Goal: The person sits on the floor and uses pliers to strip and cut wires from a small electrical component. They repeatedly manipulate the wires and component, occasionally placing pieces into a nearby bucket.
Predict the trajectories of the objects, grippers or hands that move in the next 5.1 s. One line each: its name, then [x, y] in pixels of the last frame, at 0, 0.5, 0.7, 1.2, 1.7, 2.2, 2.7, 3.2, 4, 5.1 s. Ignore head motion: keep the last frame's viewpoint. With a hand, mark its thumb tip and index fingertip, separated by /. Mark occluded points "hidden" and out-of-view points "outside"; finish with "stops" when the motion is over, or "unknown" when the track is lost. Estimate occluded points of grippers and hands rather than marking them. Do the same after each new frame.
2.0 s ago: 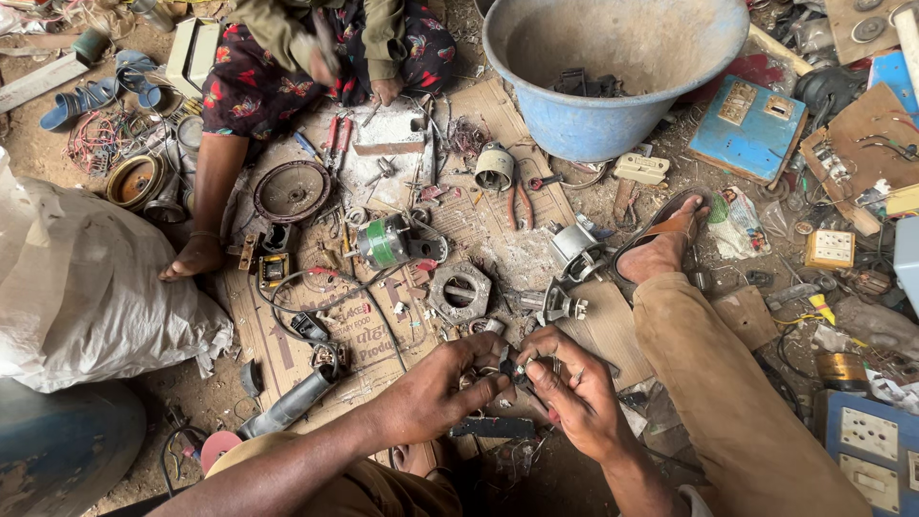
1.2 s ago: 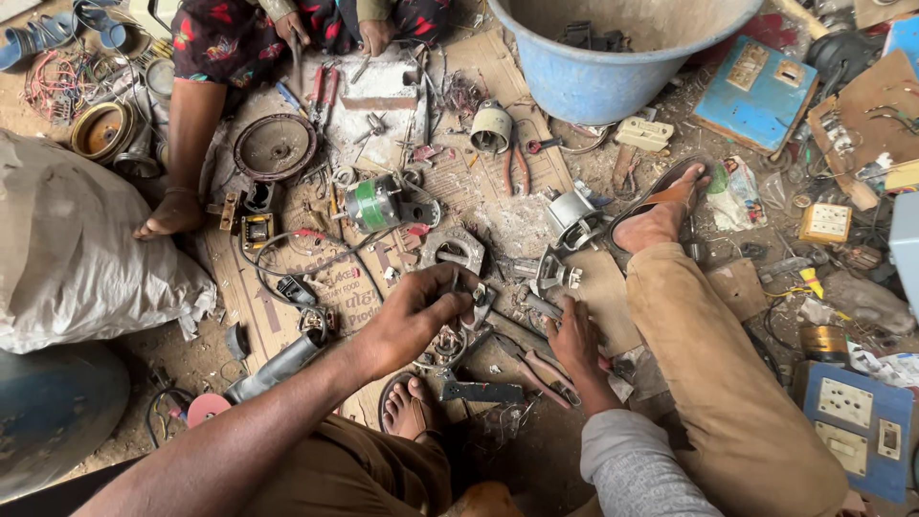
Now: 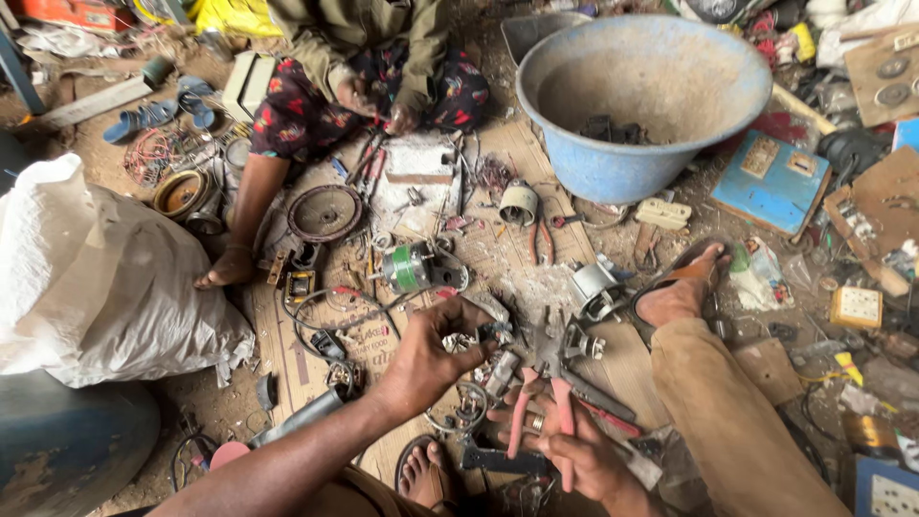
pink-handled pliers: [547, 376] [510, 424] [523, 425] [529, 421] [559, 423] [562, 424] [563, 477] [539, 432] [531, 433] [534, 452]
left hand: [492, 348]/[485, 332] [469, 340]/[487, 305] [477, 346]/[497, 315] [473, 320]/[471, 333] [482, 331]/[493, 327] [505, 354]/[502, 334] [488, 346]/[495, 350] [506, 365]/[508, 327] [498, 362]/[489, 322] [497, 365]/[492, 345]
right hand: [542, 442]/[525, 384] [547, 408]/[537, 370] [542, 410]/[540, 381] [534, 413]/[531, 392] [550, 404]/[556, 393] [555, 410]/[560, 396] [564, 425]/[558, 441] [547, 429]/[533, 417] [543, 415]/[546, 392] [566, 450]/[554, 459]

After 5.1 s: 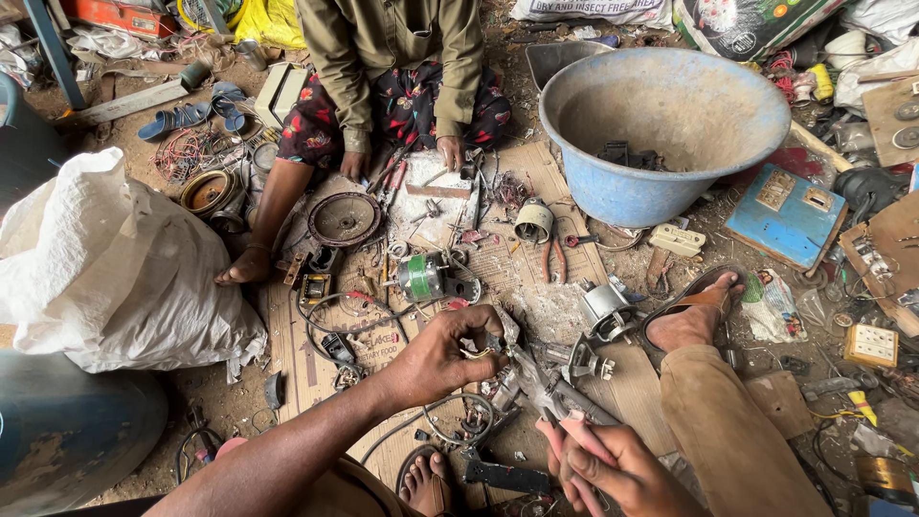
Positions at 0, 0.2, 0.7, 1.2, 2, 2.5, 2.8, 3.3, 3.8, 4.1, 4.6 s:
pink-handled pliers: [553, 411] [553, 397] [552, 395] [548, 395] [528, 402] [515, 406] [510, 406] [519, 401] [513, 414] [519, 400] [501, 401]
small black electrical component with wires: [492, 345] [494, 338] [491, 342] [466, 344] [480, 329] [488, 320] [494, 324] [503, 338] [479, 304] stops
left hand: [506, 367]/[501, 348] [501, 353]/[505, 343] [498, 354]/[503, 354] [491, 368]/[492, 350] [526, 293]/[521, 272] [482, 325]/[483, 316] [487, 325]/[493, 318] [505, 352]/[504, 343] [478, 315]/[477, 307] [477, 316]/[475, 311] [474, 316]/[473, 317]
right hand: [571, 457]/[558, 466] [560, 447]/[560, 440] [566, 424]/[567, 395] [558, 431]/[558, 404] [421, 422]/[405, 386] [526, 463]/[503, 416] [516, 458]/[492, 430] [513, 444]/[499, 411] [532, 447]/[503, 446] [546, 432]/[527, 445] [513, 475]/[502, 415]

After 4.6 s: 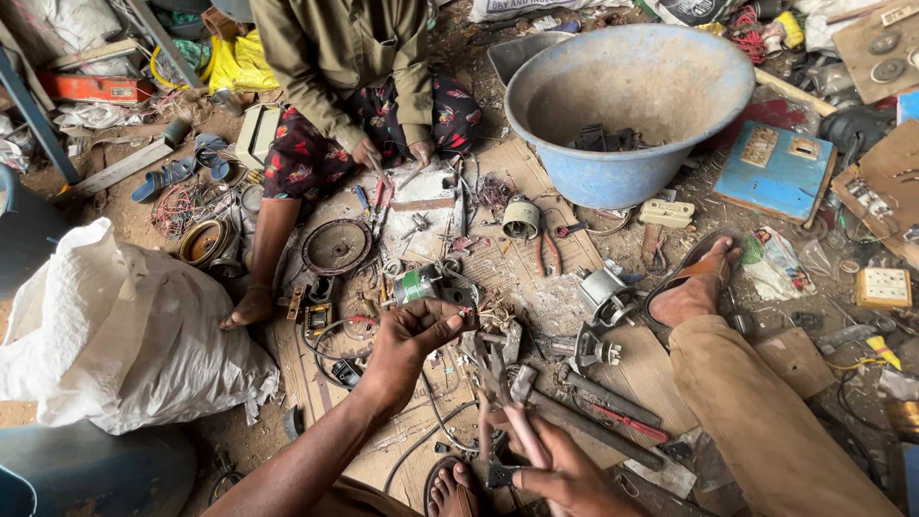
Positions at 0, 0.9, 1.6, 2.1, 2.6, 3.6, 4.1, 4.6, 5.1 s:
pink-handled pliers: [503, 402] [495, 403] [510, 394] [518, 393] [523, 387] stops
small black electrical component with wires: [464, 316] [479, 350] [483, 353] [488, 358] [493, 365] [498, 356] [496, 363] stops
left hand: [458, 325]/[458, 325] [482, 353]/[486, 350] [477, 363]/[478, 357] [481, 366]/[483, 362] [493, 362]/[493, 378] [495, 356]/[490, 387] [491, 365]/[488, 361] [468, 366]/[471, 358] [496, 361]/[497, 384]
right hand: [523, 475]/[507, 416] [508, 475]/[507, 424] [515, 447]/[507, 406] [503, 424]/[512, 421] [521, 412]/[525, 400] [530, 418]/[529, 418] [530, 430]/[515, 418] [524, 432]/[529, 416] [522, 423]/[524, 422]

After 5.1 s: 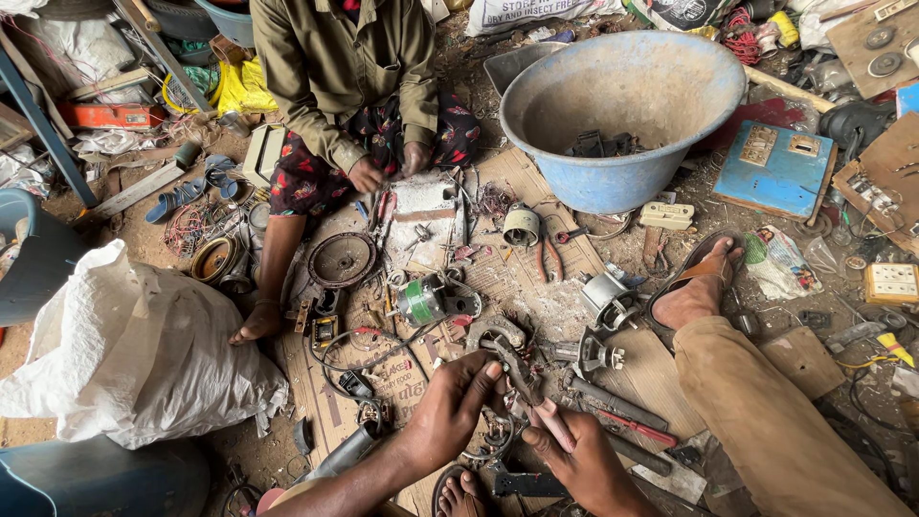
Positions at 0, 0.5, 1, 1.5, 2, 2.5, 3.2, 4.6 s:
pink-handled pliers: [533, 396] [541, 394] [539, 396] [538, 394] [539, 393] [540, 396] [545, 395] [553, 394]
small black electrical component with wires: [500, 372] [508, 373] [503, 371] [499, 374] [508, 377] [502, 375] [505, 376] [452, 310]
left hand: [498, 369]/[500, 393] [504, 371]/[503, 371] [500, 367]/[512, 401] [488, 379]/[486, 375] [507, 374]/[501, 401] [501, 369]/[497, 400] [494, 368]/[498, 374] [447, 308]/[453, 333]
right hand: [527, 432]/[530, 431] [541, 421]/[541, 401] [541, 426]/[542, 406] [535, 420]/[540, 411] [539, 425]/[543, 411] [546, 424]/[549, 407] [539, 414]/[542, 404] [572, 439]/[574, 440]

